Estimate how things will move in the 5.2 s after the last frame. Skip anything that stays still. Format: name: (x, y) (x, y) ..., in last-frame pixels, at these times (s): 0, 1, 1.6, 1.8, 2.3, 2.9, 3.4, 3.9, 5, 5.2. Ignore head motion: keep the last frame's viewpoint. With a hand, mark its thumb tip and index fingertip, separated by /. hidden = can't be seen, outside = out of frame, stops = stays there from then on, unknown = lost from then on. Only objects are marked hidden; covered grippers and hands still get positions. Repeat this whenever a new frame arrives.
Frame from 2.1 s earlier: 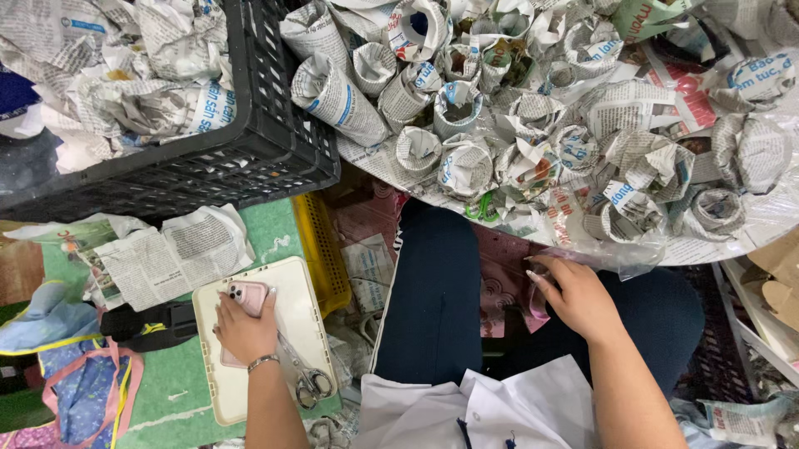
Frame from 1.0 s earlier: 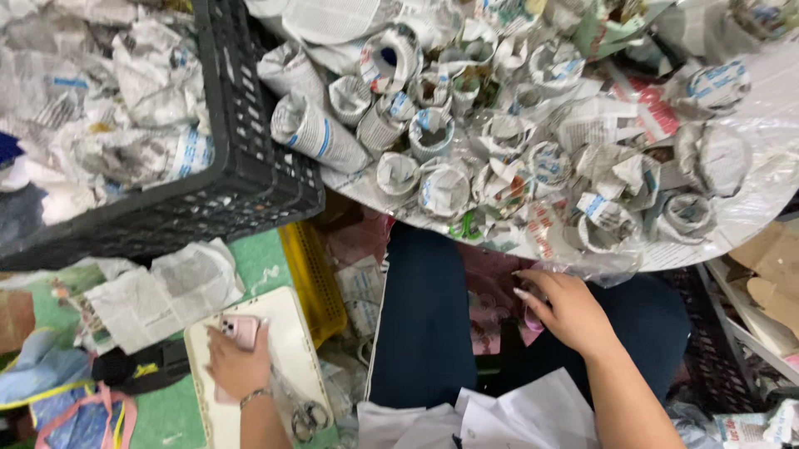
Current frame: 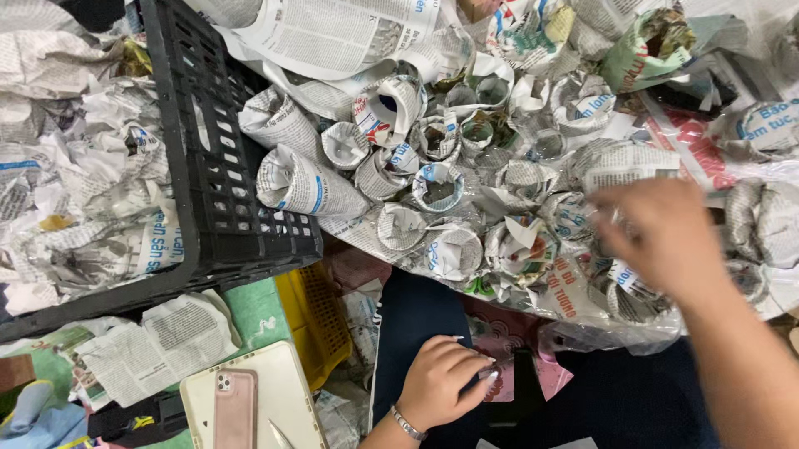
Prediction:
newspaper sheet: (343, 31) (343, 31) outside outside (322, 249) (452, 393) (470, 408) (457, 366) (439, 374) (419, 401)
narrow newspaper strip: hidden hidden hidden hidden hidden hidden hidden hidden outside (589, 354)
left hand: (490, 378)/(487, 363) (319, 81)/(311, 54) (326, 47)/(329, 11) (320, 25)/outside (434, 396)/(425, 377) outside outside outside/(471, 436) outside/(448, 416) outside/(452, 427)
right hand: (591, 218)/(589, 202) (582, 349)/(585, 334) (610, 337)/(617, 319) (630, 333)/(640, 320) (556, 379)/(569, 358) (546, 404)/(589, 370) outside outside/(495, 431) (584, 444)/(572, 419) (612, 372)/(625, 342)

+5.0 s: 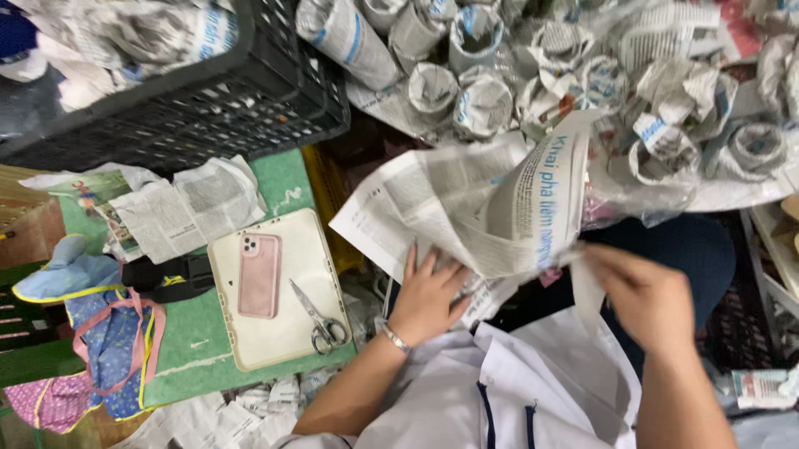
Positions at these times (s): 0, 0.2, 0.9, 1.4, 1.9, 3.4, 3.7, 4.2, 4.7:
newspaper sheet: (468, 218) (450, 225) (441, 235) (432, 238) (423, 285) (423, 209) (431, 215) (429, 223) (413, 213)
green-handled scissors: (500, 157) (500, 157) (500, 157) (500, 157) (500, 157) (594, 294) (479, 329) (461, 336) (505, 336)
narrow newspaper strip: (587, 284) (639, 121) (243, 68) outside hidden hidden hidden hidden hidden
left hand: (471, 298)/(470, 265) (472, 306)/(473, 274) (469, 305)/(462, 294) (467, 305)/(461, 293) (444, 293)/(459, 264) (462, 263)/(471, 224) (495, 244)/(491, 207) (460, 247)/(459, 213) (467, 235)/(455, 206)
right hand: (605, 265)/(597, 245) (660, 134)/(679, 95) (204, 50)/(220, 33) (192, 90)/(251, 48) (481, 196)/(484, 167) (626, 312)/(619, 292) (507, 336)/(498, 312) (487, 344)/(485, 327) (518, 351)/(514, 330)

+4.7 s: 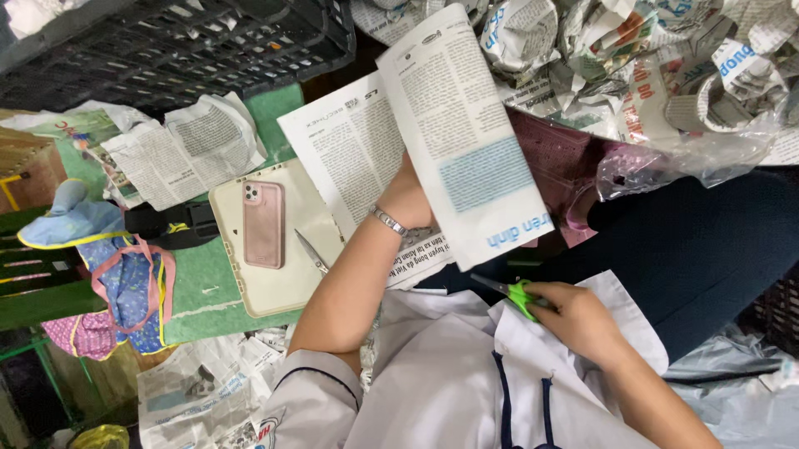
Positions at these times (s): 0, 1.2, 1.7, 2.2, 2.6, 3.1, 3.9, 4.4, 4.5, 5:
green-handled scissors: (516, 294) (515, 270) (512, 265) (504, 250) (502, 240) (498, 232) (511, 242) (504, 226) (504, 230) (496, 211)
left hand: (477, 181)/(465, 151) (487, 193)/(480, 152) (492, 196)/(479, 154) (489, 198)/(481, 159) (490, 200)/(482, 156) (489, 200)/(482, 158) (490, 197)/(484, 161) (490, 205)/(477, 146) (489, 203)/(474, 143) (476, 196)/(433, 140)
right hand: (529, 309)/(525, 288) (523, 292)/(510, 290) (515, 284)/(509, 286) (502, 262)/(498, 269) (497, 251)/(493, 257) (493, 242)/(491, 248) (509, 255)/(504, 251) (510, 236)/(499, 233) (508, 234)/(500, 236) (498, 227)/(503, 238)

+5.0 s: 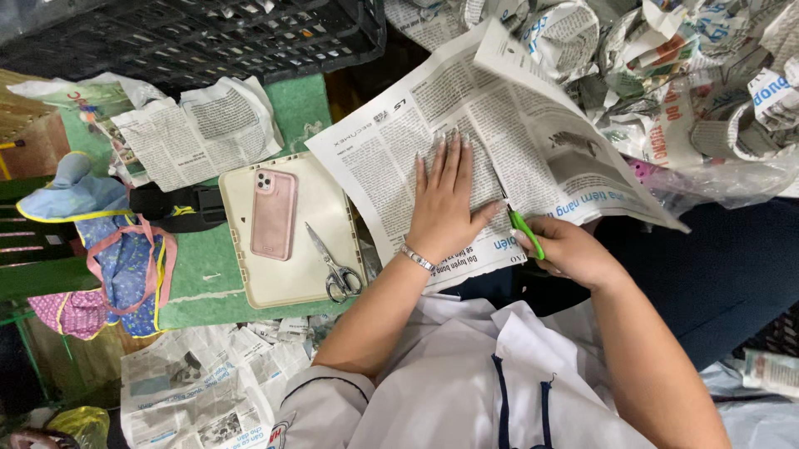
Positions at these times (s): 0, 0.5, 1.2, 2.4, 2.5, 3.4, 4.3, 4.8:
newspaper sheet: (456, 156) (447, 174) (437, 178) (430, 200) (427, 199) (442, 203) (439, 195) (430, 181)
green-handled scissors: (517, 221) (520, 208) (509, 188) (513, 172) (508, 169) (616, 42) outside outside
newspaper piece with blue text box: hidden hidden hidden (544, 90) (544, 90) (565, 31) outside outside
left hand: (501, 204)/(462, 145) (502, 207)/(467, 148) (503, 210)/(469, 156) (500, 229)/(478, 177) (501, 231)/(481, 178) (498, 238)/(485, 188) (503, 232)/(488, 182) (501, 229)/(490, 183)
right hand: (518, 236)/(520, 248) (516, 219)/(526, 236) (506, 200)/(512, 212) (502, 179)/(529, 200) (499, 173)/(520, 195) (621, 50)/(639, 35) outside outside

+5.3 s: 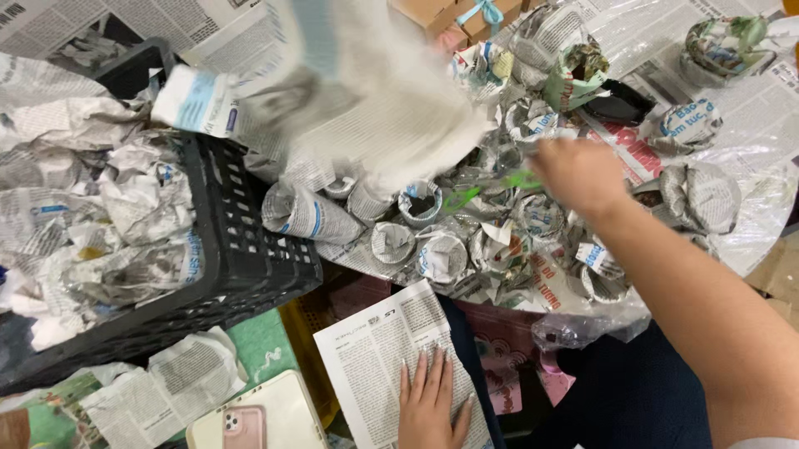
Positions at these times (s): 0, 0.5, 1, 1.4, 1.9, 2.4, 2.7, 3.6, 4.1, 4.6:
newspaper sheet: (393, 368) (387, 350) (395, 347) (397, 344) (397, 351) (410, 378) (418, 414) (427, 395) (439, 390) (426, 405)
glossy black ceramic vase: (618, 102) (620, 94) (622, 93) (621, 93) (607, 138) (581, 223) (437, 412) (435, 416) (437, 424) (445, 431)
left hand: (468, 398)/(445, 360) (468, 387)/(449, 353) (476, 379)/(458, 346) (477, 377)/(460, 345) (474, 383)/(457, 345) (482, 416)/(455, 351) (384, 419)/(398, 346) (445, 442)/(408, 388) (442, 448)/(416, 389) outside/(420, 389)
right hand: (534, 165)/(555, 159) (635, 121)/(642, 114) (628, 114)/(637, 103) (612, 111)/(629, 93) unknown

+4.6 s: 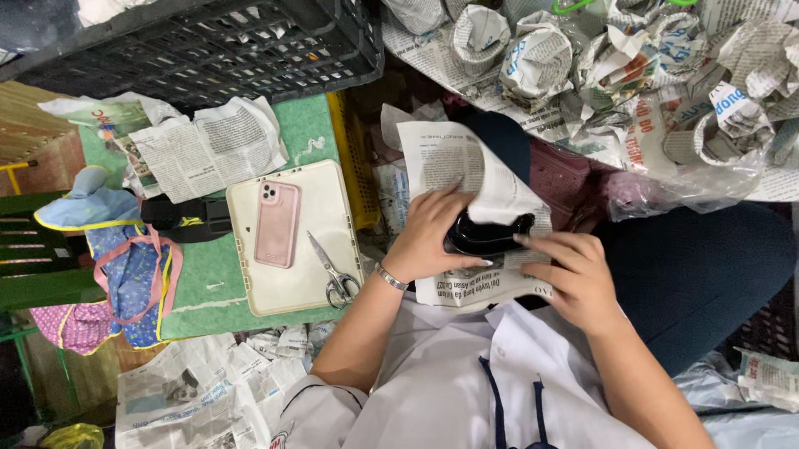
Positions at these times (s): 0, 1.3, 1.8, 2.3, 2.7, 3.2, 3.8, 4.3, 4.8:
newspaper sheet: (472, 212) (481, 200) (465, 206) (460, 208) (471, 208) (475, 215) (482, 214) (485, 221) (501, 228)
left hand: (480, 265)/(471, 195) (433, 290)/(432, 278) (449, 272)/(440, 256) (483, 244)/(471, 212) (467, 220)/(457, 217) (472, 226)/(460, 220) (470, 238)/(495, 208) (470, 226)/(473, 217) (476, 230)/(474, 211)
right hand: (530, 282)/(521, 266) (524, 249)/(520, 245) (513, 236)/(526, 215) (521, 234)/(520, 231) (539, 257)/(538, 255) (552, 225)/(557, 219) (529, 210)/(535, 203) (524, 235)/(518, 221) (559, 198)/(566, 196)

